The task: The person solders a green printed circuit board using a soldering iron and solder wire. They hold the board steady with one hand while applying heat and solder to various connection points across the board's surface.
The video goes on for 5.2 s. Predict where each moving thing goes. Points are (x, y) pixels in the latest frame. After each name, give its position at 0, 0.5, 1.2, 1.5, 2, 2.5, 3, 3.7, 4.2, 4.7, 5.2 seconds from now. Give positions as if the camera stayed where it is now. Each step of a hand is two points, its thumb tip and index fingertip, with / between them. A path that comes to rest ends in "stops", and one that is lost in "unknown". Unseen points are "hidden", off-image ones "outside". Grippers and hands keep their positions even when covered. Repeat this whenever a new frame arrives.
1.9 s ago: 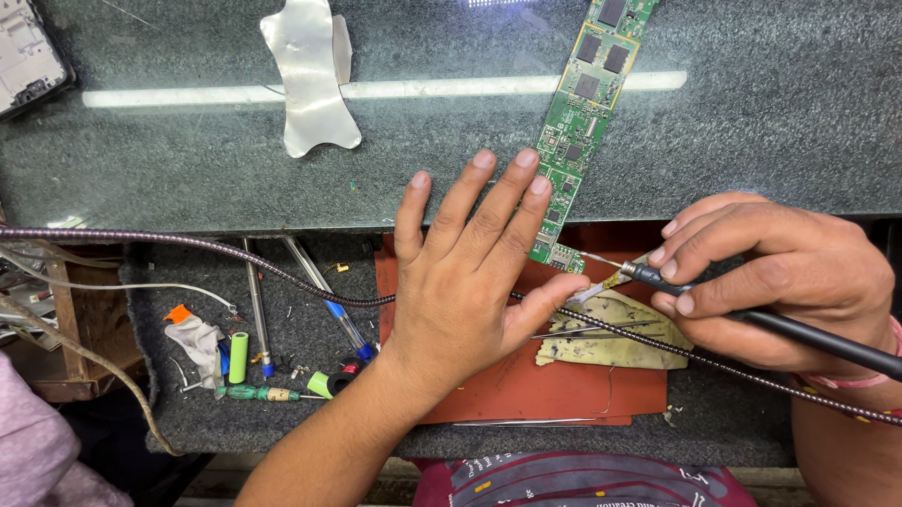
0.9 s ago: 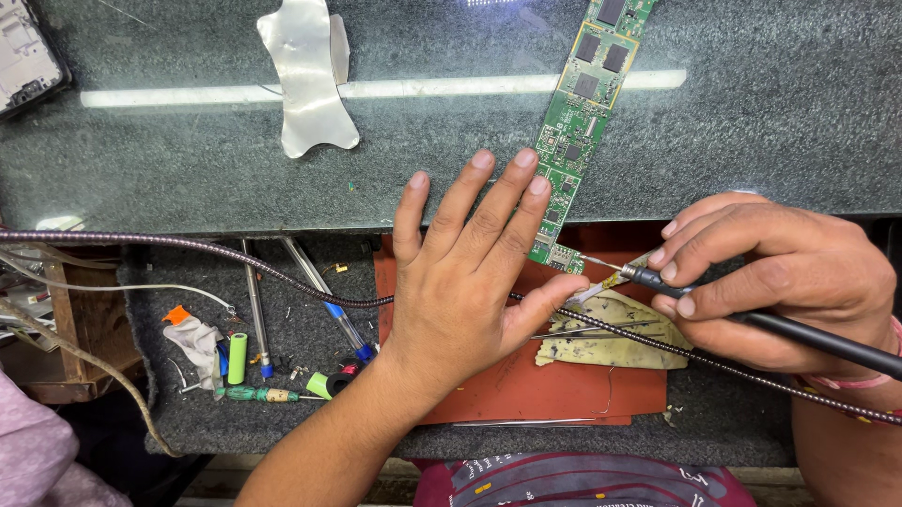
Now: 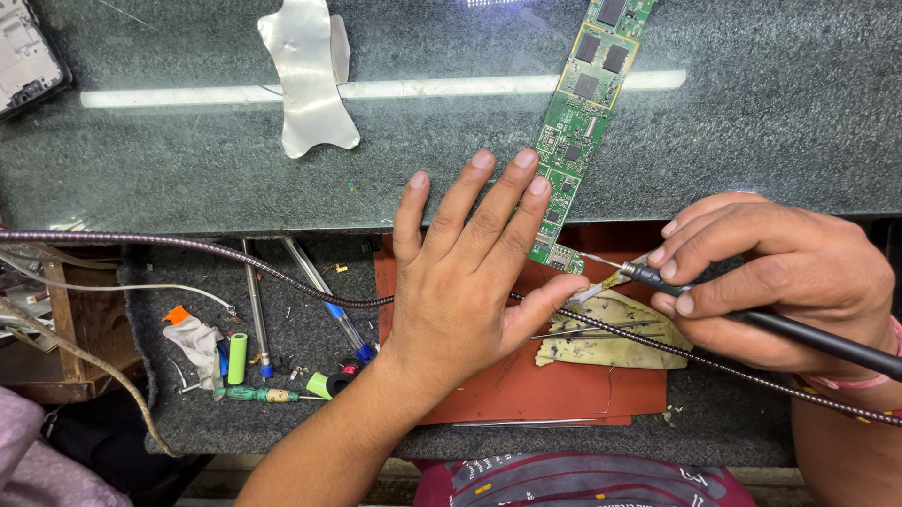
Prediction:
green printed circuit board: (581, 117) (603, 137) (605, 141) (604, 141) (609, 148) (604, 160) (604, 161) (603, 160) (602, 180) (578, 194) (581, 228)
black soldering iron: (755, 315) (777, 282) (750, 301) (749, 302) (757, 293) (763, 289) (773, 286) (756, 307) (777, 287) (838, 261) (760, 295)
left hand: (583, 284)/(540, 180) (570, 295)/(549, 194) (578, 298)/(551, 199) (576, 298)/(550, 199) (553, 296)/(547, 200) (546, 297)/(565, 216) (554, 288)/(560, 218) (558, 284)/(545, 193) (521, 256)/(537, 187) (474, 232)/(519, 204) (541, 253)/(518, 200)
right hand: (669, 315)/(692, 308) (689, 262)/(729, 256) (663, 286)/(681, 269) (661, 288)/(679, 271) (676, 269)/(708, 260) (682, 241)/(723, 244) (694, 240)/(733, 239) (661, 270)/(697, 262) (688, 239)/(736, 238) (765, 231)/(814, 224) (672, 263)/(707, 256)

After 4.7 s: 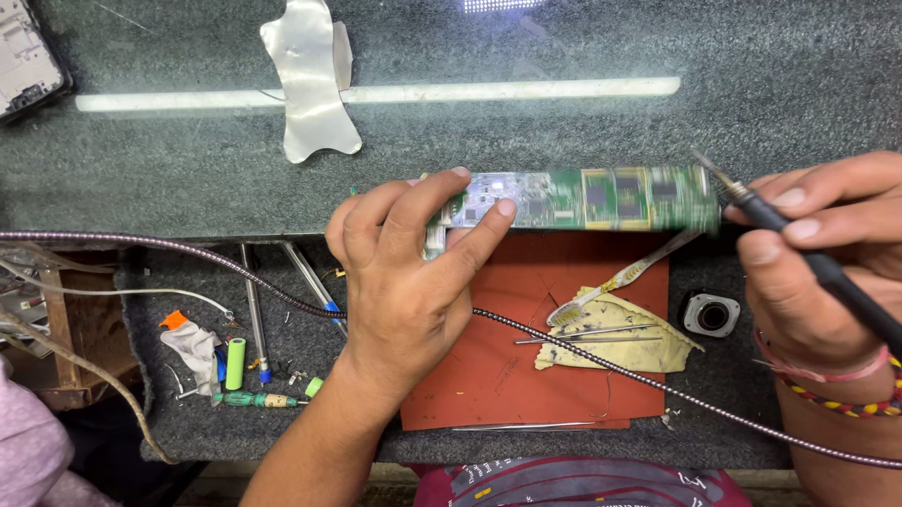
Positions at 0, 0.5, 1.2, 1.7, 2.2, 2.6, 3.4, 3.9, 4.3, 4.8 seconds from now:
green printed circuit board: (567, 200) (570, 233) stops
black soldering iron: (820, 263) (744, 297) (733, 308) stops
left hand: (465, 237)/(508, 209) (532, 257)/(508, 206) (545, 262)/(518, 214) stops
right hand: (749, 235)/(797, 228) (660, 266)/(693, 259) (646, 290)/(663, 273) (640, 290)/(660, 273) (645, 290)/(664, 272) (647, 289)/(669, 275) (644, 290)/(664, 273) (647, 287)/(666, 269) stops

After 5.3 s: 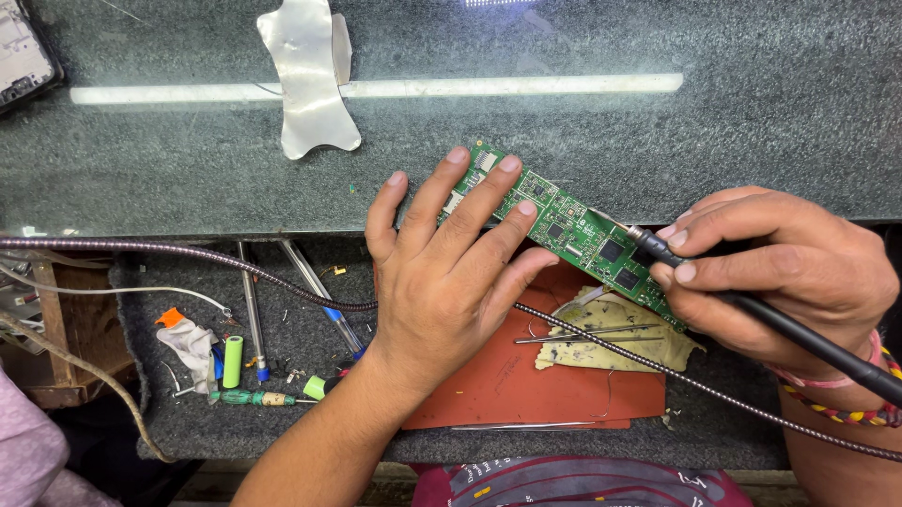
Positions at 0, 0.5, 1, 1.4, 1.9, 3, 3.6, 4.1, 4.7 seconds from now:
green printed circuit board: (584, 235) (562, 243) (545, 203) (547, 253) (542, 253) stops
black soldering iron: (750, 303) (756, 296) (739, 336) (752, 305) (740, 311) stops
left hand: (553, 262)/(527, 216) (493, 231)/(515, 210) (544, 238)/(496, 155) (546, 269)/(531, 193) stops
right hand: (661, 277)/(689, 268) (668, 265)/(711, 262) (647, 314)/(677, 301) (665, 280)/(695, 271) (653, 295)/(670, 284) stops

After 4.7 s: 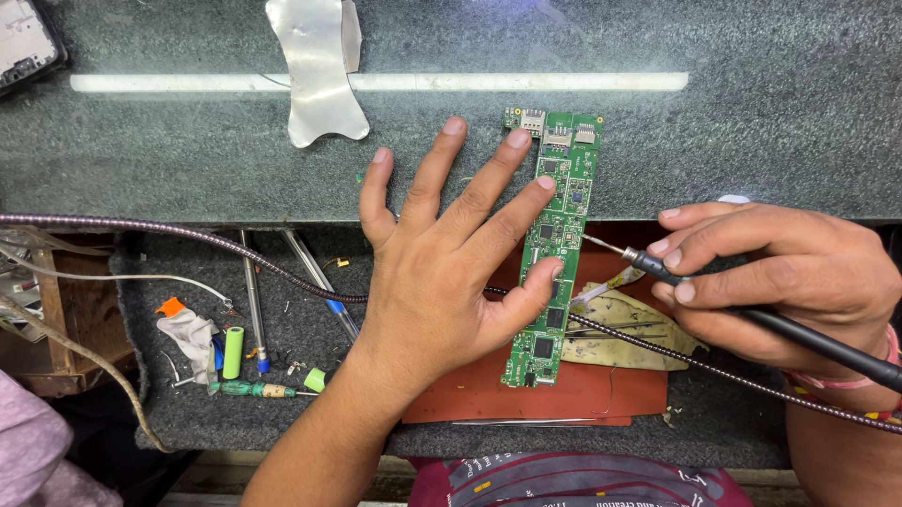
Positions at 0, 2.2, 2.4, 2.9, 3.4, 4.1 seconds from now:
right hand: (667, 297)/(685, 287) (673, 309)/(690, 297) (673, 307)/(693, 296) (675, 296)/(693, 283) (675, 283)/(700, 275) (676, 287)/(698, 277)

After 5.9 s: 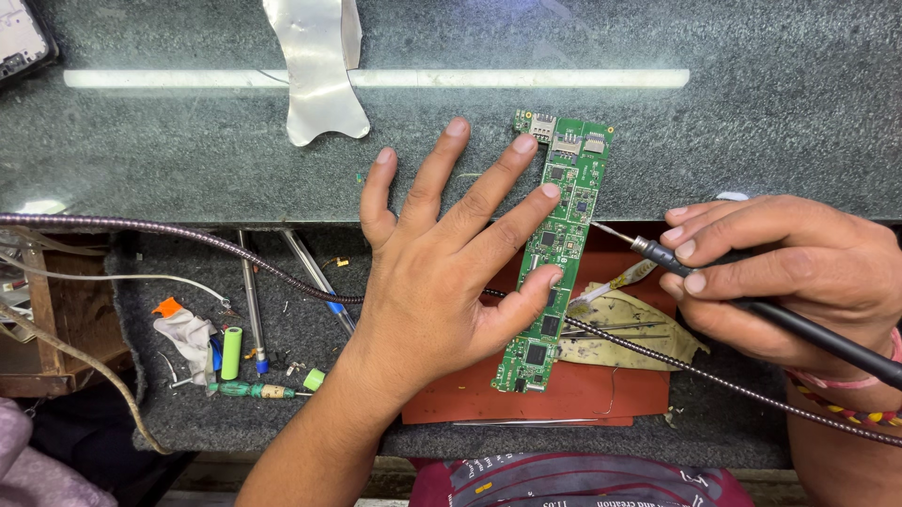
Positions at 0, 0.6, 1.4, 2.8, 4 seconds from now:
right hand: (675, 293)/(695, 281) (669, 291)/(690, 278) (669, 289)/(689, 278) (671, 264)/(702, 258) (673, 268)/(705, 264)

